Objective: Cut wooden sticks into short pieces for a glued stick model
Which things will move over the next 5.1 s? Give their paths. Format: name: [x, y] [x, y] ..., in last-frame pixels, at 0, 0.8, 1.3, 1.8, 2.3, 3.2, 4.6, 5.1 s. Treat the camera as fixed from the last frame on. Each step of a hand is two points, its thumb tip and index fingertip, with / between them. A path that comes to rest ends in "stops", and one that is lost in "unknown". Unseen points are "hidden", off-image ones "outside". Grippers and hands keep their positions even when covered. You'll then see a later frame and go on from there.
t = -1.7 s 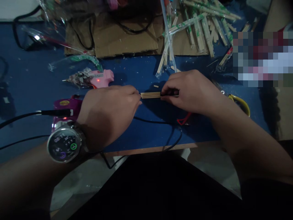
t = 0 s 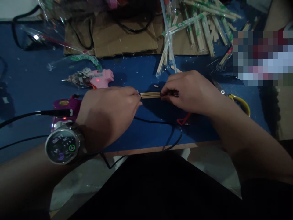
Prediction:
red and black utility knife: [185, 119] [185, 119] [185, 119] [185, 119] [185, 119] [185, 119] [185, 119] [202, 110]
long thin wooden stick: [163, 98] [162, 97] [162, 97] [162, 98] [162, 97] [162, 97] [171, 96] [171, 96]
left hand: [139, 101]/[137, 103] [140, 101]/[138, 105] [139, 100]/[136, 103] [137, 99]/[133, 100] [149, 108]/[153, 96] [154, 115]/[157, 103] [151, 112]/[159, 98] [151, 109]/[158, 97]
right hand: [165, 95]/[160, 98] [164, 95]/[162, 98] [163, 95]/[162, 97] [163, 95]/[161, 97] [164, 95]/[161, 97] [165, 94]/[162, 97] [246, 66]/[235, 70] [188, 120]/[193, 109]

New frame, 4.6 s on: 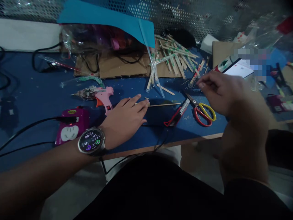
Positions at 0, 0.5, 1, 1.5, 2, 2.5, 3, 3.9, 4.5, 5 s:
red and black utility knife: [179, 113] [181, 114] [179, 118] [166, 122] [161, 126] [157, 122] [156, 123] [149, 124] [163, 121] [160, 121]
left hand: [144, 118]/[149, 107] [143, 115]/[149, 106] [144, 117]/[148, 107] [144, 117]/[149, 106] [144, 116]/[149, 107] [143, 118]/[149, 106] [143, 117]/[148, 106] [138, 118]/[149, 107] [140, 118]/[149, 106] [140, 117]/[149, 106]
right hand: [199, 85]/[195, 87] [172, 122]/[176, 115] [183, 128]/[174, 115] [169, 131]/[162, 122] [157, 139]/[156, 119] [161, 134]/[158, 134] [160, 131]/[154, 133] [155, 141]/[139, 130] [158, 121]/[158, 123] [157, 121]/[154, 123]

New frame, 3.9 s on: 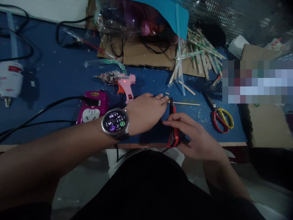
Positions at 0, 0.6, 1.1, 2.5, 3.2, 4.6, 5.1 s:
red and black utility knife: [173, 120] [190, 119] [186, 120] [182, 123] [179, 123] [175, 124] [176, 124]
right hand: [174, 138]/[161, 124] [183, 119]/[182, 121] [180, 118]/[177, 120] [176, 126]/[173, 128] [173, 123]/[171, 126] [167, 127]/[165, 128] [168, 126]/[166, 127]

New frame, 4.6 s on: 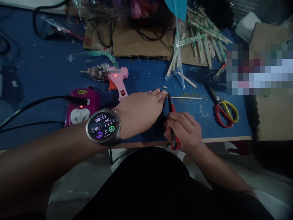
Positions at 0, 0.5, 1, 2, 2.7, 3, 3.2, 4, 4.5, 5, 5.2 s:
red and black utility knife: [173, 121] [174, 121] [177, 119] [174, 123] [173, 120] [174, 120] [174, 120] [174, 127] [193, 89] [194, 84] [194, 79]
left hand: [152, 111]/[167, 97] [152, 111]/[165, 97] [152, 111]/[166, 97] [155, 112]/[166, 97] [152, 111]/[166, 97] [152, 112]/[166, 98] [152, 111]/[166, 97] [154, 111]/[166, 97] [158, 113]/[164, 96] [162, 110]/[166, 96] [165, 110]/[167, 97]
right hand: [165, 124]/[163, 125] [166, 123]/[163, 125] [169, 122]/[167, 124] [167, 129]/[165, 129] [166, 123]/[162, 125] [167, 122]/[164, 124] [167, 122]/[164, 124] [167, 130]/[164, 132] [192, 102]/[180, 99] [204, 90]/[188, 93] [195, 92]/[190, 89]

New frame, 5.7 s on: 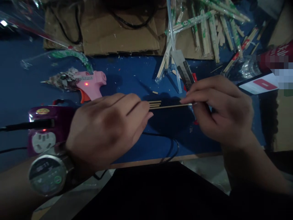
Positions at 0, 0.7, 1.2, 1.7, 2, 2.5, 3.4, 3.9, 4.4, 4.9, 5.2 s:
red and black utility knife: [190, 84] [188, 87] [187, 84] [187, 84] [186, 84] [187, 83] [184, 84] [181, 85] stops
left hand: [146, 114]/[144, 110] [133, 111]/[129, 112] [135, 110]/[131, 111] [134, 109]/[131, 108] [133, 109]/[131, 109] [132, 109]/[130, 107] [132, 108]/[130, 106] [130, 108]/[131, 104] stops
right hand: [196, 100]/[179, 104] [177, 106]/[174, 110] [175, 105]/[174, 108] [176, 104]/[174, 108] [174, 104]/[174, 107] [176, 104]/[174, 106] [174, 106]/[167, 101] [173, 108]/[163, 102] stops

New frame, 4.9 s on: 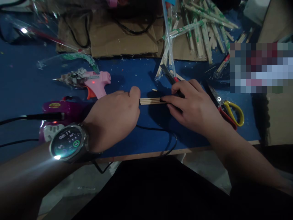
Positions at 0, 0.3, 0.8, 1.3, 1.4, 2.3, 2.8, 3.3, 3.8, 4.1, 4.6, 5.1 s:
left hand: [132, 105]/[133, 99] [132, 105]/[133, 100] [132, 104]/[133, 99] [132, 104]/[133, 99] [132, 104]/[132, 99] [132, 105]/[133, 102] stops
right hand: [171, 104]/[161, 99] [170, 103]/[161, 99] [171, 104]/[161, 100] [171, 103]/[160, 97] [170, 103]/[161, 98] [170, 103]/[162, 100] [170, 103]/[162, 100] [171, 104]/[162, 101] [172, 104]/[163, 101] [172, 103]/[165, 101] [172, 103]/[165, 102] [171, 102]/[166, 103]

